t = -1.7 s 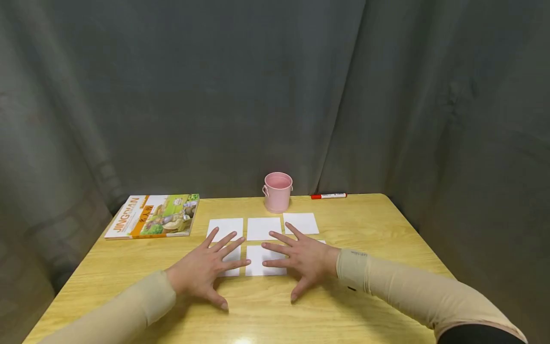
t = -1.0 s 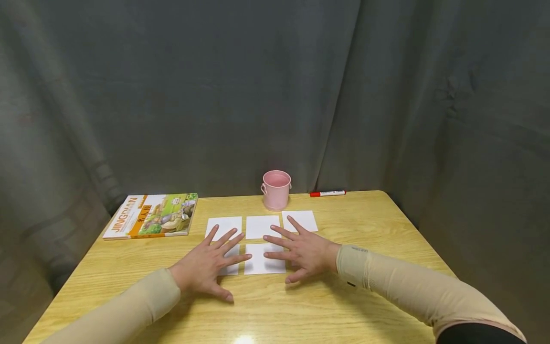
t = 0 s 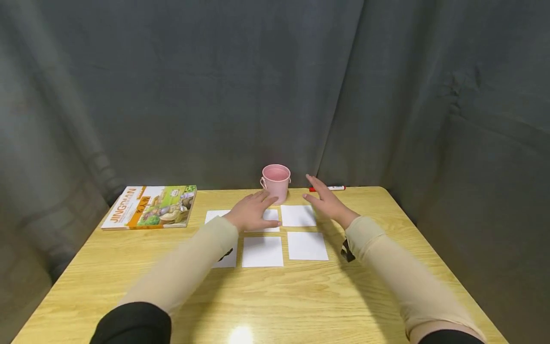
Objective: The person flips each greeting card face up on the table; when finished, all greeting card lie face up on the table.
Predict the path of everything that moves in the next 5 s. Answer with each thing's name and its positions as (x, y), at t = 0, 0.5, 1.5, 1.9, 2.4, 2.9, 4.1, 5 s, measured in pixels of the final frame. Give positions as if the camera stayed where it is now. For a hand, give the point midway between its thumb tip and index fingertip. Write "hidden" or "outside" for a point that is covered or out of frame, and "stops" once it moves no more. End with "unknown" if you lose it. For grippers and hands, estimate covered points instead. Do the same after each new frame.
plum blossom greeting card: (298, 216) (298, 216) (300, 210) (302, 207) (303, 204) (301, 210) (289, 200) (299, 208)
left hand: (282, 212) (308, 229) unknown
right hand: (308, 186) (320, 207) (319, 210) (322, 208) (325, 207) (321, 211) (312, 215) (322, 210)

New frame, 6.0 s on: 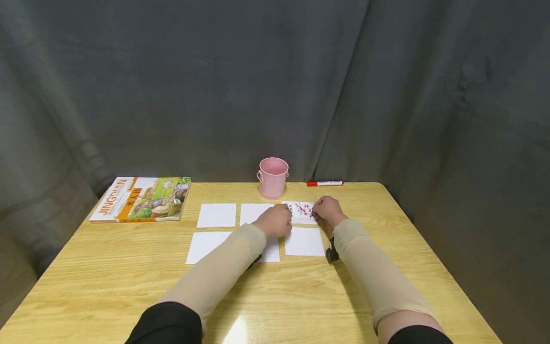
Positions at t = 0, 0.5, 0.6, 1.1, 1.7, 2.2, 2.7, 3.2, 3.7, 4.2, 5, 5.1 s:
pink carnation greeting card: (254, 212) (254, 212) (254, 212) (259, 213) (258, 215) (263, 210) (263, 209) (263, 204) (263, 208) (263, 232) (263, 207) (263, 209)
left hand: (290, 223) (262, 213) (263, 219) (262, 228) (261, 226) (245, 209) (247, 207) (246, 201) (249, 203) (258, 208) (251, 210) (256, 215)
right hand: (318, 211) (284, 206) (279, 208) (275, 208) (275, 213) (282, 206) (284, 206) (283, 207) (282, 207) (272, 211) (281, 207) (280, 207)

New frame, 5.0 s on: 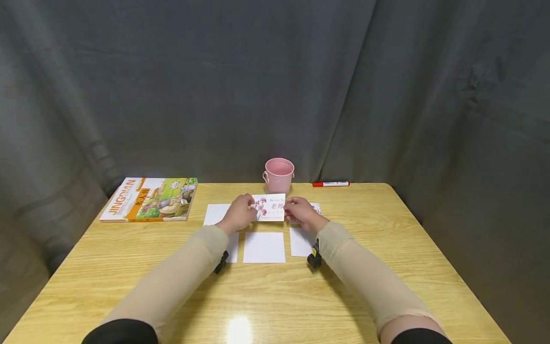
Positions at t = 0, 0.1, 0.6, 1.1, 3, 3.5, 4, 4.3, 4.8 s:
sunflower greeting card: (218, 213) (218, 213) (218, 213) (218, 213) (224, 201) (227, 201) (229, 199) (235, 201) (229, 228)
left hand: (257, 211) (261, 215) (265, 225) (266, 225) unknown
right hand: (286, 207) (286, 208) (287, 209) (285, 212) (244, 204) (247, 203) (251, 203) (256, 202) (243, 210)

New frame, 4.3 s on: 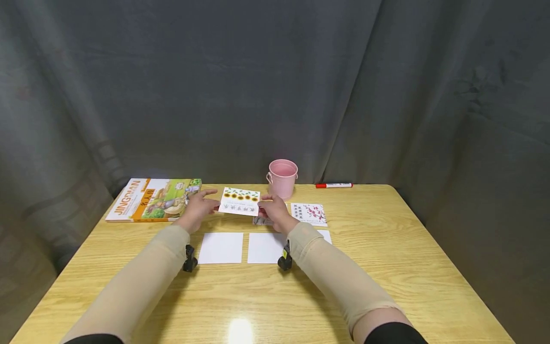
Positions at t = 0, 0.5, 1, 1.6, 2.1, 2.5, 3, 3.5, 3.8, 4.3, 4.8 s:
sunflower greeting card: (240, 202) (234, 228) (235, 200) (236, 213) (233, 210) (228, 210) (224, 209) stops
sunflower greeting card: (221, 247) (221, 247) (221, 247) (221, 247) (221, 247) (221, 247) (221, 247) (221, 247) (221, 247) (219, 242) (218, 235)
left hand: (219, 197) (236, 207) (218, 198) (231, 212) (232, 218) (229, 219) (233, 229) (228, 259) (229, 262) (230, 255) (210, 231)
right hand: (260, 203) (247, 211) (254, 210) (249, 212) (251, 206) (246, 207) (249, 221) (244, 241) (240, 243) (241, 237) (244, 235)

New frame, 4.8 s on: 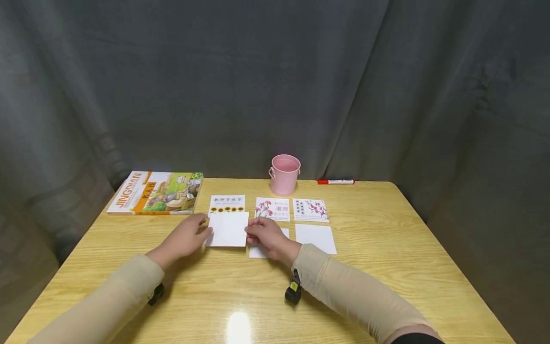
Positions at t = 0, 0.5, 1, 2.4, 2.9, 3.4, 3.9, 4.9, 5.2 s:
sunflower greeting card: (228, 229) (229, 222) (231, 218) (233, 251) (227, 216) (227, 235) (220, 235) stops
left hand: (213, 226) (210, 219) (209, 215) (231, 228) (206, 219) (225, 239) (227, 249) (277, 263) (277, 259)
right hand: (247, 230) (249, 224) (250, 222) (241, 228) (245, 230) (243, 238) (248, 234) (288, 235) (289, 232)

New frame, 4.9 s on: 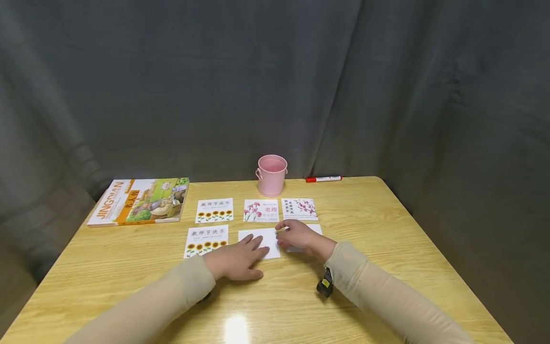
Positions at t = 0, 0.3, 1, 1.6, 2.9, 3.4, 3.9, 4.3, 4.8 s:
sunflower greeting card: (260, 243) (258, 242) (256, 239) (259, 223) (262, 215) (254, 247) (254, 216) (259, 235) (260, 239)
left hand: (268, 265) (268, 261) (265, 249) (243, 218) (242, 214) (255, 222) (236, 215) (248, 232) (263, 252)
right hand: (278, 236) (279, 233) (274, 235) (282, 222) (283, 217) (269, 225) (277, 224) (280, 230) (280, 232)

